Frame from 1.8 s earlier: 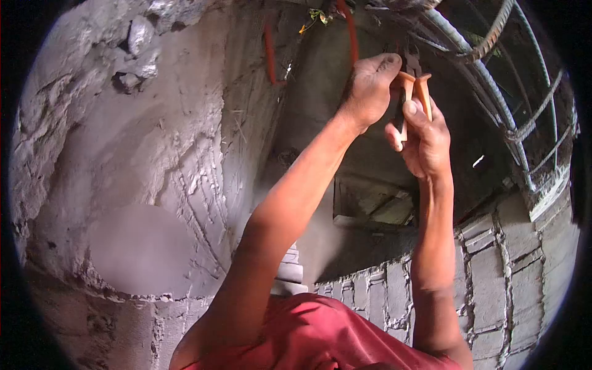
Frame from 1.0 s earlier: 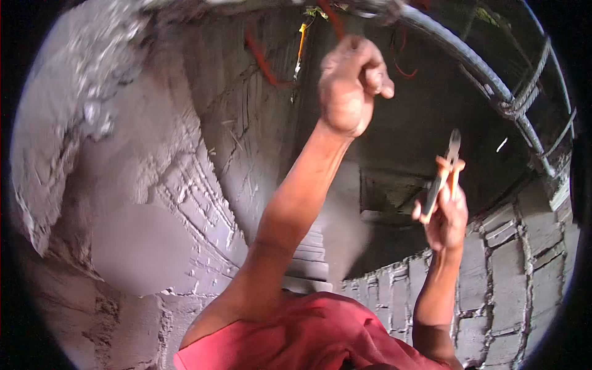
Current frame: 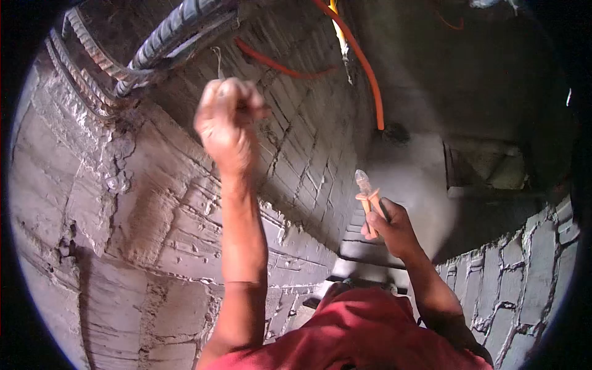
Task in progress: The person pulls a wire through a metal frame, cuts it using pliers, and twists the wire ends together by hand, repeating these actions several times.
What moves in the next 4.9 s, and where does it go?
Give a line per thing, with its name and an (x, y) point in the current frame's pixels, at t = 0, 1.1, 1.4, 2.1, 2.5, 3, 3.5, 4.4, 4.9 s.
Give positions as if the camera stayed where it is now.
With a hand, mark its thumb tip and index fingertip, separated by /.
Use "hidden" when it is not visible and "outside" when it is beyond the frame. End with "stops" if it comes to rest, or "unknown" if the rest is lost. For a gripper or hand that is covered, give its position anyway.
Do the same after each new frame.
orange-handled cutting pliers: (369, 198) (283, 42) (308, 57) (285, 32) (291, 25) (287, 37) (288, 27) (296, 30) (290, 20)
left hand: (225, 81)/(245, 87) (219, 115)/(221, 136) (232, 44)/(252, 41) (233, 28)/(245, 30) (227, 33)/(238, 34) (235, 37)/(251, 36) (255, 21)/(284, 21) (273, 21)/(306, 14) (293, 6)/(312, 29)
right hand: (370, 210)/(366, 213) (293, 66)/(309, 64) (304, 80)/(325, 79) (287, 56)/(301, 41) (291, 43)/(329, 42) (287, 61)/(320, 57) (298, 51)/(320, 42) (304, 54)/(312, 37) (306, 37)/(323, 19)

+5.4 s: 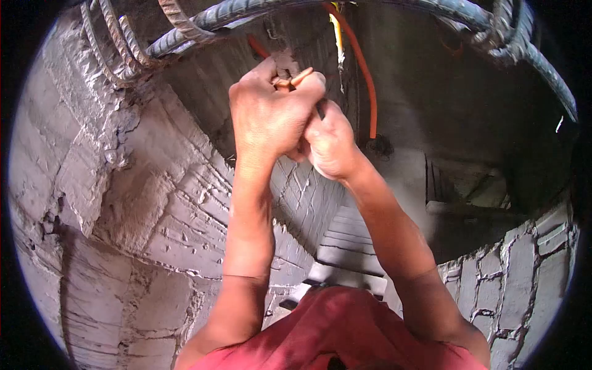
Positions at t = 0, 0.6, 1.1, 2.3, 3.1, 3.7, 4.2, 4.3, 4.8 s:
orange-handled cutting pliers: (293, 81) (292, 73) (285, 73) (328, 104) outside (331, 41) (341, 86) (328, 93) (288, 62)
short thin tie wire scraps: hidden hidden hidden hidden hidden hidden (311, 113) (293, 113) (223, 130)
left hand: (313, 77)/(295, 82) (315, 65)/(306, 68) (301, 55)/(299, 62) (255, 19)/(260, 19) outside (241, 41)/(272, 53) (277, 82)/(307, 100) (257, 85)/(286, 102) (205, 97)/(217, 108)
right hand: (295, 114)/(285, 111) (301, 94)/(288, 86) (291, 93)/(291, 89) (335, 121)/(320, 113) outside (368, 1)/(376, 9) (328, 110)/(331, 105) (322, 112)/(320, 109) (275, 79)/(276, 84)

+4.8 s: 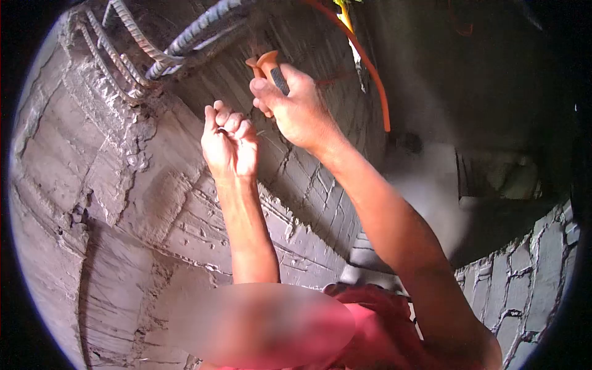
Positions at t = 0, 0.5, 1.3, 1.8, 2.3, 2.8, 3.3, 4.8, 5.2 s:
orange-handled cutting pliers: (265, 65) (243, 65) (226, 85) (225, 70) (275, 80) (305, 31) (295, 28) (314, 20) outside
short thin tie wire scraps: (223, 131) (213, 147) hidden hidden hidden hidden hidden hidden hidden
left hand: (205, 105)/(214, 113) (198, 114)/(208, 120) (216, 124)/(224, 122) (215, 95)/(220, 91) (228, 104)/(238, 108) (86, 95)/(103, 93) (158, 6)/(149, 13) (149, 11)/(148, 15) (145, 21)/(142, 21)
right hand: (254, 81)/(261, 86) (227, 79)/(235, 68) (225, 90)/(226, 91) (223, 73)/(218, 76) (270, 83)/(273, 89) (301, 46)/(300, 33) (293, 44)/(291, 35) (325, 33)/(317, 18) outside

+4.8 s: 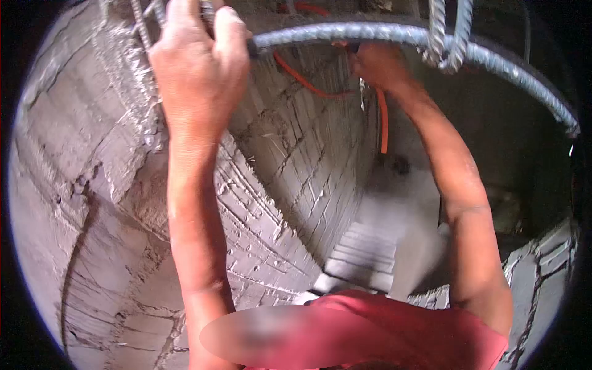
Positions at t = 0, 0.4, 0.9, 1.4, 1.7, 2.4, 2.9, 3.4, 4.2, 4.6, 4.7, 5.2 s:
orange-handled cutting pliers: (346, 44) (331, 5) (365, 53) (358, 216) (358, 222) (372, 142) (367, 70) (328, 61) outside (359, 106) (372, 107) (372, 116)
left hand: (233, 3)/(226, 5) (220, 9)/(217, 8) (244, 140)/(254, 150) (338, 194)/(342, 196) (337, 201)/(337, 209) (226, 178)/(230, 176) unknown
right hand: (353, 59)/(348, 43) (343, 1)/outside (351, 48)/(363, 39) (358, 226)/(366, 212) (359, 229)/(368, 213) (370, 148)/(363, 140) (363, 63)/(358, 62) (350, 64)/(332, 77) outside (365, 102)/(342, 103) (376, 102)/(363, 109) (375, 121)/(367, 122)

